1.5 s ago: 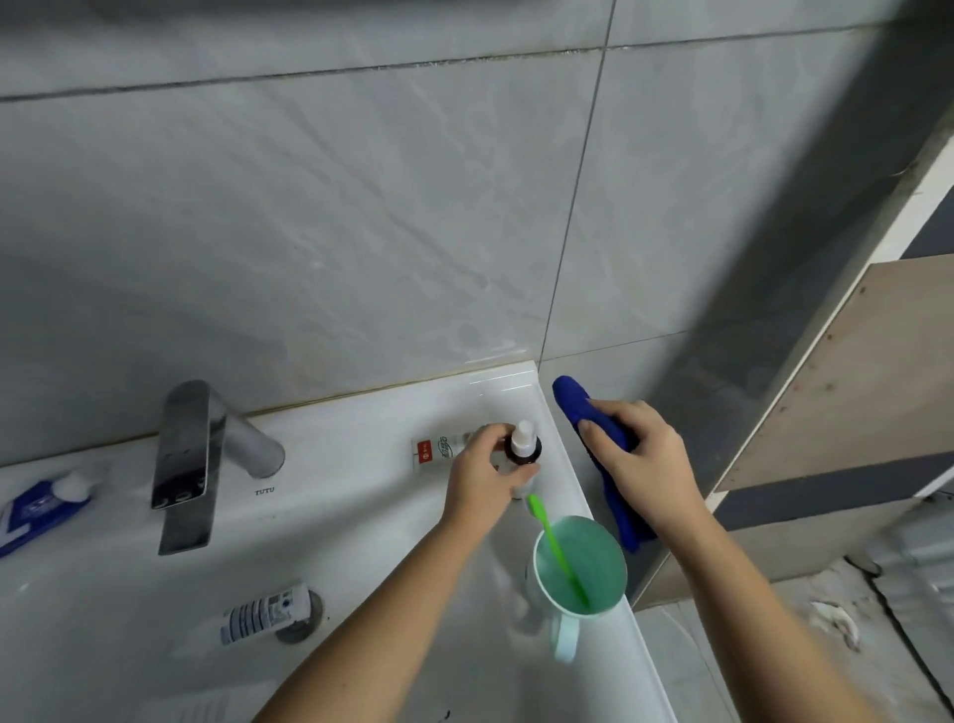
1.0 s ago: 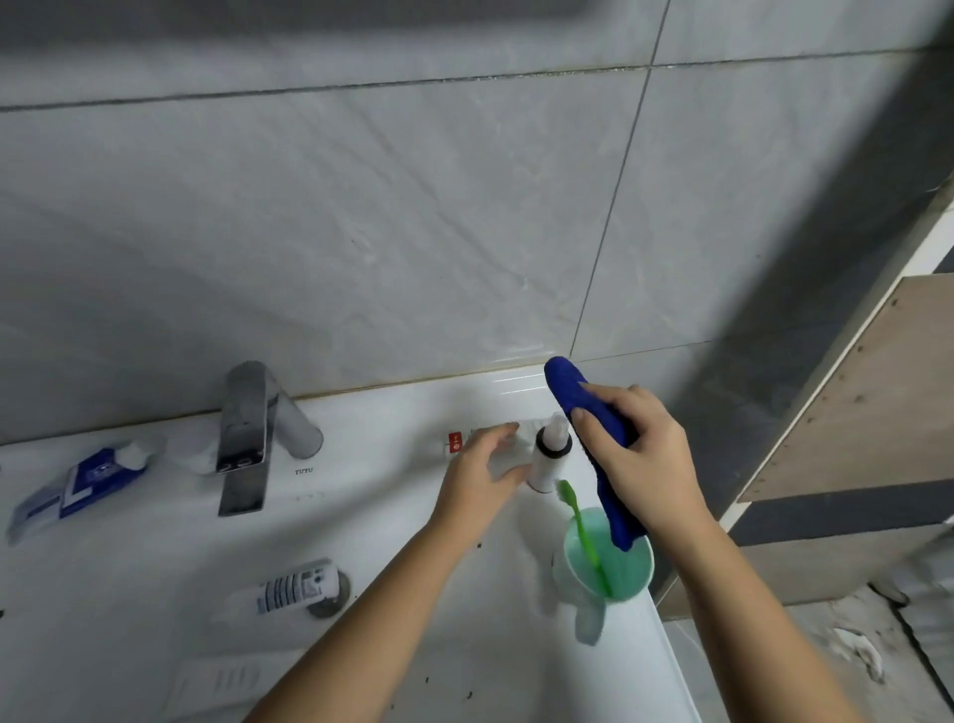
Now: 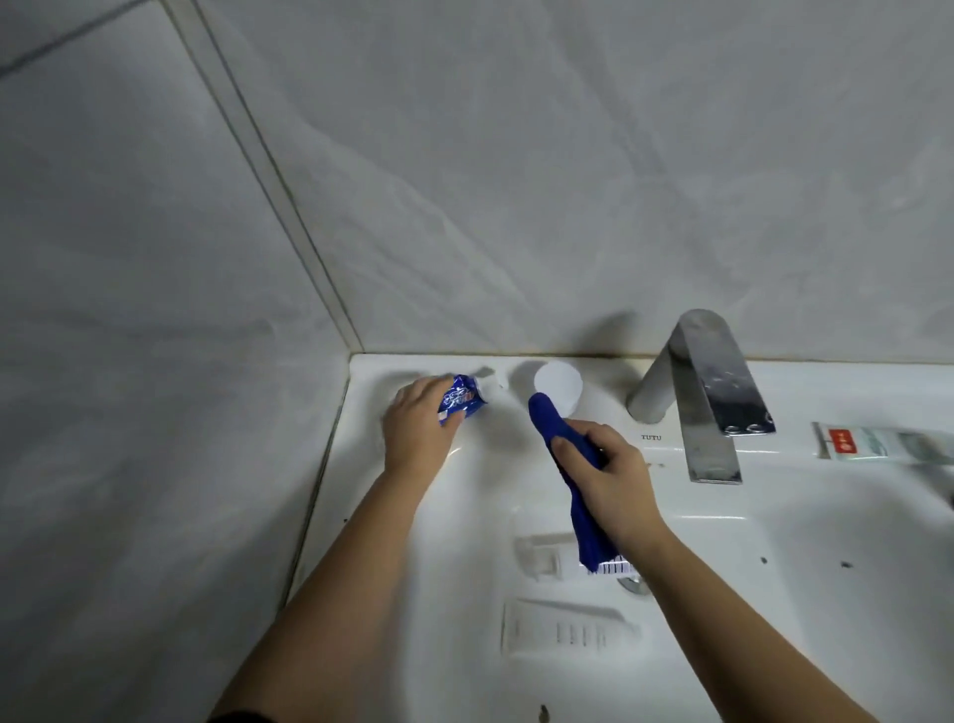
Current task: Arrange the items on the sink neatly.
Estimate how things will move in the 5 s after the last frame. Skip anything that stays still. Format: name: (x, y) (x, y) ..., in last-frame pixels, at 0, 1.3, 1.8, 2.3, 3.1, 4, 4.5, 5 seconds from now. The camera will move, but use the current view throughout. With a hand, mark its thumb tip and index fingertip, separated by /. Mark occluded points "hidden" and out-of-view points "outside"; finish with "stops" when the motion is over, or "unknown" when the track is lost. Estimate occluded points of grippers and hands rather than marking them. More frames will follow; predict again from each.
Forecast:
blue cloth: (574, 470) outside (940, 480) outside (815, 452) outside outside outside
blue toothpaste tube: (459, 397) (865, 471) (837, 403) (823, 389) stops
small white round jar: (556, 388) (556, 388) (556, 388) (556, 388) (557, 385) (805, 512) (826, 424) (820, 406)
left hand: (454, 412)/(446, 381) (882, 445)/(894, 428) (836, 389)/(839, 379) (851, 481)/(846, 459) (578, 401)/(547, 358) (839, 535)/(782, 476) (849, 445)/(798, 393) (829, 435)/(791, 374)
right hand: (554, 440)/(549, 431) outside (950, 448)/(947, 437) outside (824, 410)/(823, 395) outside outside (950, 462)/outside

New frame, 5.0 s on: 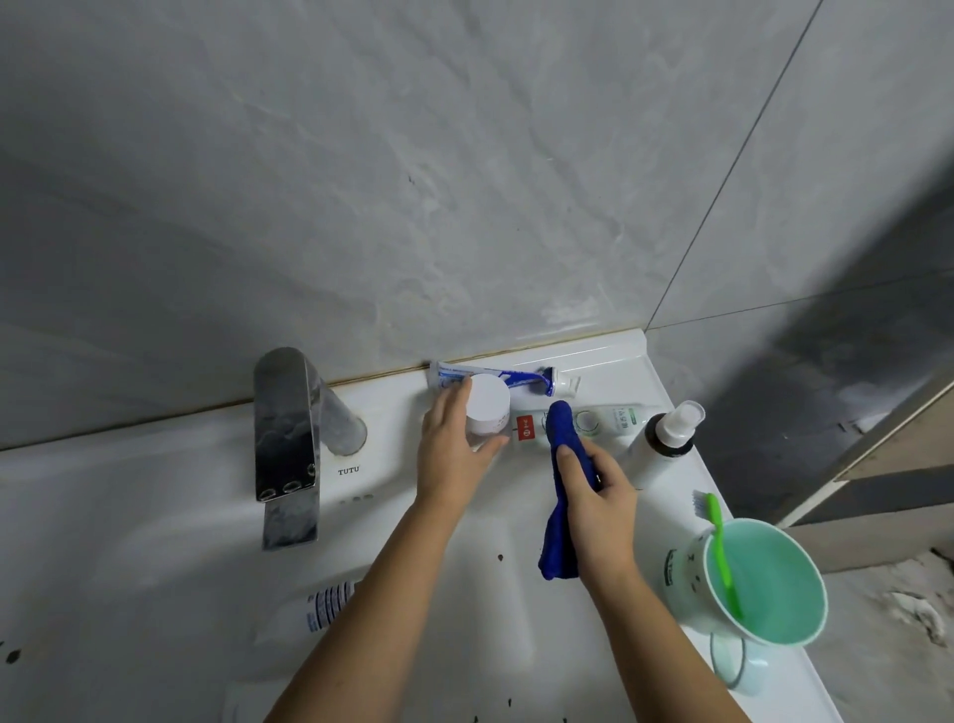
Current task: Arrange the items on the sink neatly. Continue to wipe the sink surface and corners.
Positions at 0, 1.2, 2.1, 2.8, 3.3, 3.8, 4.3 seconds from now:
blue cloth: (563, 484) (282, 452) (212, 461) (285, 415) (105, 440) (104, 443) (8, 481)
small white round jar: (486, 405) (437, 411) hidden hidden hidden hidden hidden
left hand: (503, 431)/(465, 376) (186, 540)/(178, 505) (177, 525)/(178, 491) (181, 527)/(177, 494) (99, 538)/(76, 494) (102, 540)/(80, 494) outside
right hand: (560, 449)/(559, 438) (271, 460)/(289, 433) (200, 475)/(220, 465) (288, 433)/(296, 403) (80, 463)/(104, 442) (110, 469)/(98, 439) outside

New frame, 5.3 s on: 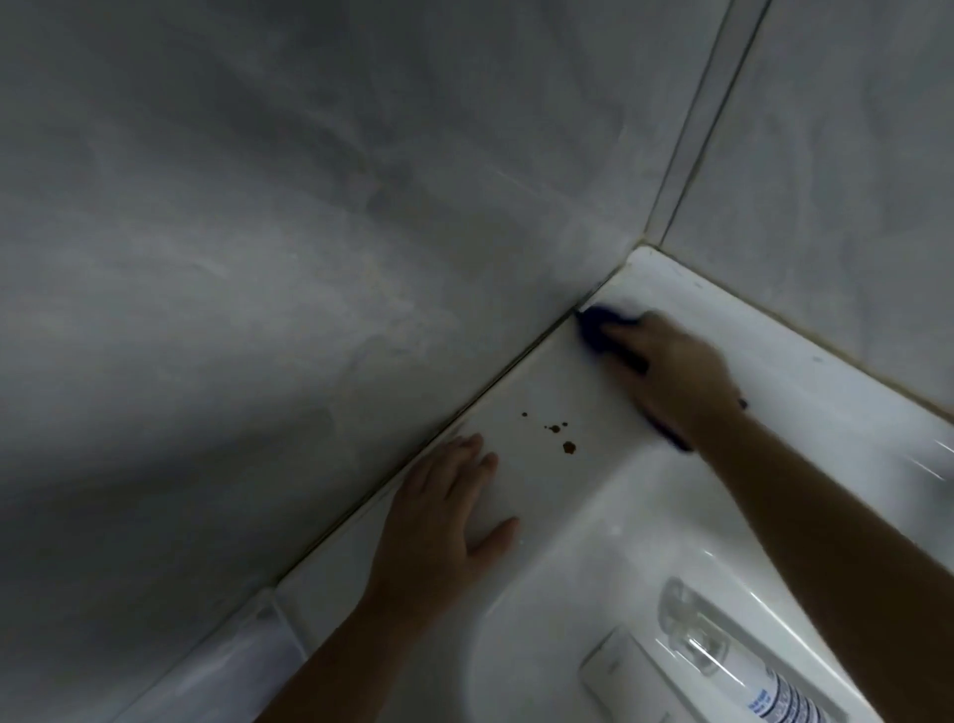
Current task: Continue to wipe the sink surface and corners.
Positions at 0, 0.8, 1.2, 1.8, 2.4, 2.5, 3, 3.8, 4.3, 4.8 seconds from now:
blue cloth: (614, 337) (607, 339) (582, 348) (510, 417) (459, 464) (545, 396) (673, 338) (586, 366) (461, 431) (362, 605)
left hand: (512, 512)/(491, 459) (453, 584)/(446, 527) (455, 585)/(445, 527) (456, 582)/(443, 525) (460, 584)/(446, 527) (458, 581)/(445, 527) (457, 580)/(444, 527) (435, 593)/(423, 548) (359, 708)/(343, 633) outside/(309, 656)
right hand: (603, 345)/(596, 314) (596, 342)/(600, 326) (574, 358)/(579, 340) (506, 430)/(505, 408) (459, 497)/(454, 470) (543, 409)/(541, 386) (667, 348)/(679, 326) (583, 381)/(589, 357) (442, 457)/(450, 425) (357, 640)/(354, 590)

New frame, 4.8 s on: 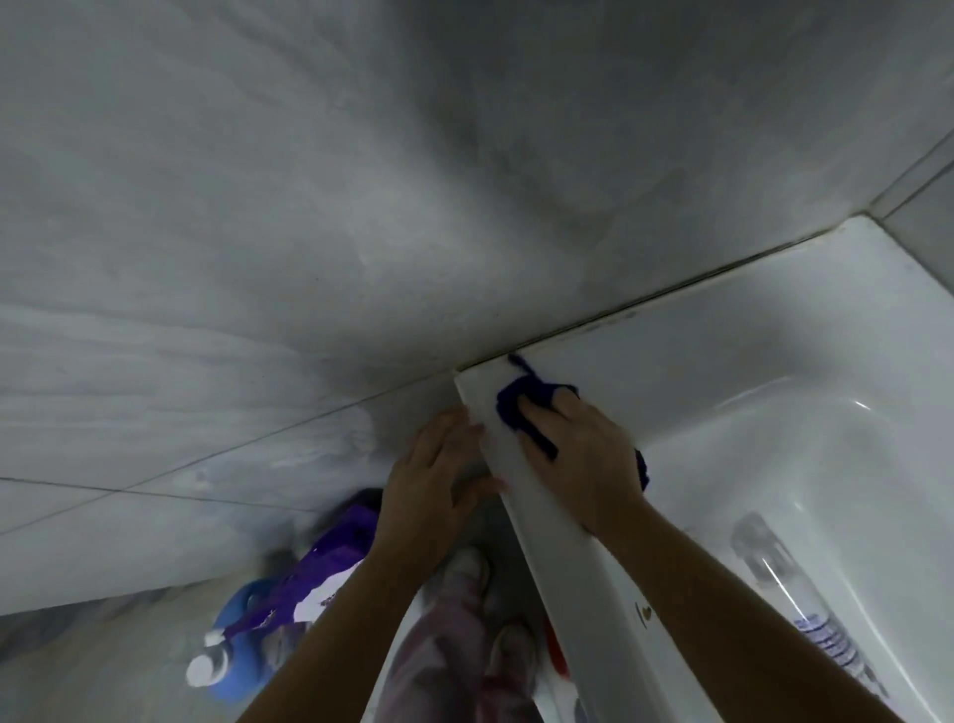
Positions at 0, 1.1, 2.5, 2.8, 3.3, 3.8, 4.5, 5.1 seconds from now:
blue cloth: (532, 405) (486, 475) (831, 331) (830, 329) (537, 487) (598, 514) outside outside
left hand: (501, 475)/(483, 424) (433, 513)/(419, 469) (632, 424)/(629, 378) (630, 425)/(625, 381) (497, 447)/(497, 417) (469, 509)/(482, 467) outside outside
right hand: (528, 424)/(523, 396) (473, 503)/(468, 477) (808, 343)/(828, 328) (820, 330)/(835, 315) (514, 505)/(515, 478) (558, 520)/(590, 510) outside outside

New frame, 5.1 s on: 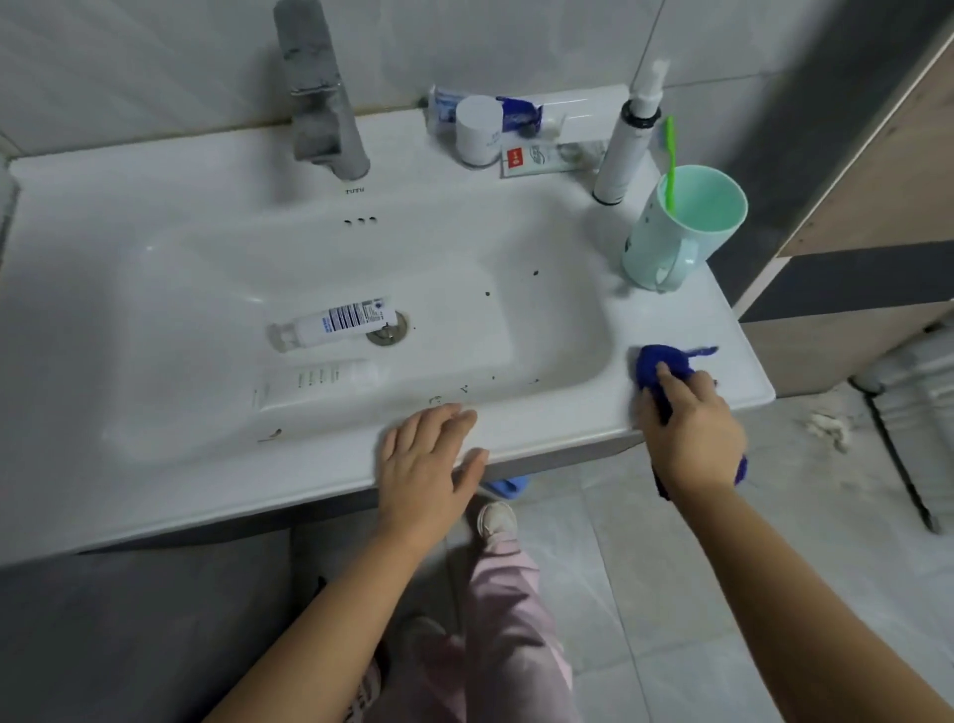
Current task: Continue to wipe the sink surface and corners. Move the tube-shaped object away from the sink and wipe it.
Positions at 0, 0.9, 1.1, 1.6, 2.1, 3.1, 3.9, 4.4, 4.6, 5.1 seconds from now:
blue cloth: (663, 376) (341, 430) (332, 425) (392, 333) (359, 316) (208, 309) (392, 317) (271, 270) (205, 225) (141, 182)
white cosmetic tube: (316, 382) (316, 382) (316, 382) (318, 382) (317, 358) outside outside stops
white bottle with blue striped label: (334, 322) (334, 322) (334, 322) (334, 322) (334, 322) (334, 322) (351, 330) (179, 262) (76, 199) (18, 179)
left hand: (477, 446)/(470, 419) (143, 456)/(115, 435) (167, 447)/(147, 426) (347, 385)/(345, 355) (325, 372)/(327, 340) (37, 297)/(23, 291) (323, 335)/(322, 310) (140, 273)/(119, 236) (33, 200)/outside outside
right hand: (655, 396)/(668, 377) (303, 411)/(307, 401) (295, 406)/(298, 395) (364, 304)/(366, 302) (331, 286)/(329, 284) (182, 276)/(181, 273) (387, 284)/(387, 277) (250, 230)/(250, 227) (176, 182)/(174, 181) (110, 138)/(106, 137)

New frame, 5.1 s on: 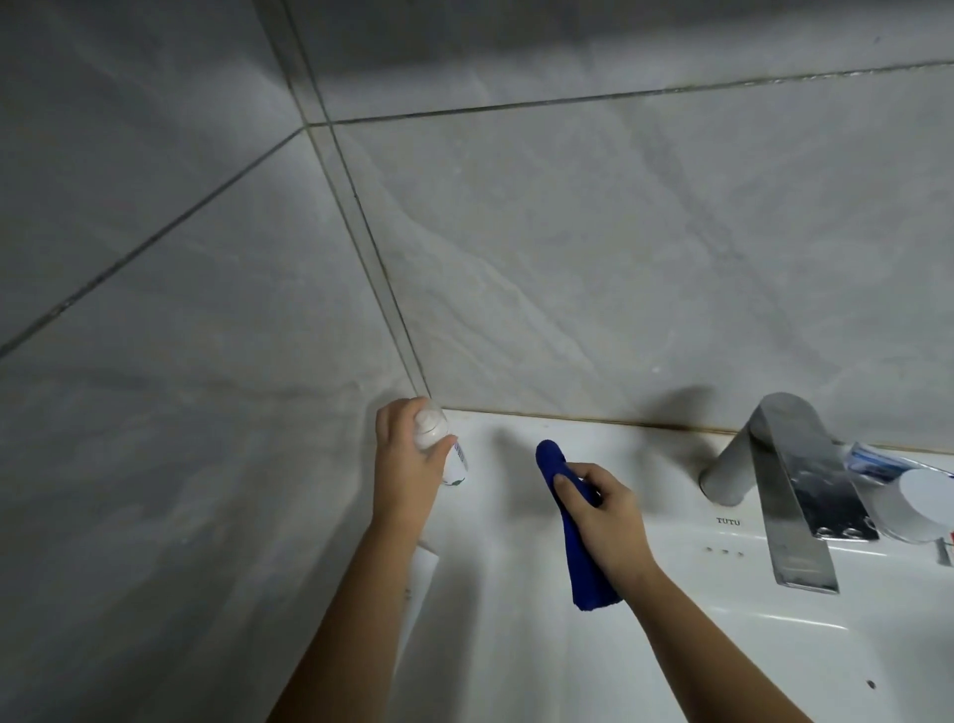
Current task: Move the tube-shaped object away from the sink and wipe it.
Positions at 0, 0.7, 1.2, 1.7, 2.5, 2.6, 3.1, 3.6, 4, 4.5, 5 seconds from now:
blue cloth: (575, 525) (628, 624) (554, 615) (559, 718) (518, 714) (542, 596) (517, 584) (510, 620) outside outside outside
left hand: (447, 440)/(432, 408) (480, 563)/(459, 525) (470, 698)/(457, 642) (470, 695)/(456, 641) (468, 694)/(453, 642) (467, 695)/(453, 643) (459, 691)/(453, 642) (457, 691)/(453, 643) (467, 711)/(455, 661) outside outside
right hand: (559, 476)/(553, 471) (609, 570)/(604, 558) (543, 606)/(546, 577) outside outside/(509, 701) (529, 586)/(527, 564) (509, 576)/(510, 549) (497, 611)/(501, 577) outside outside outside

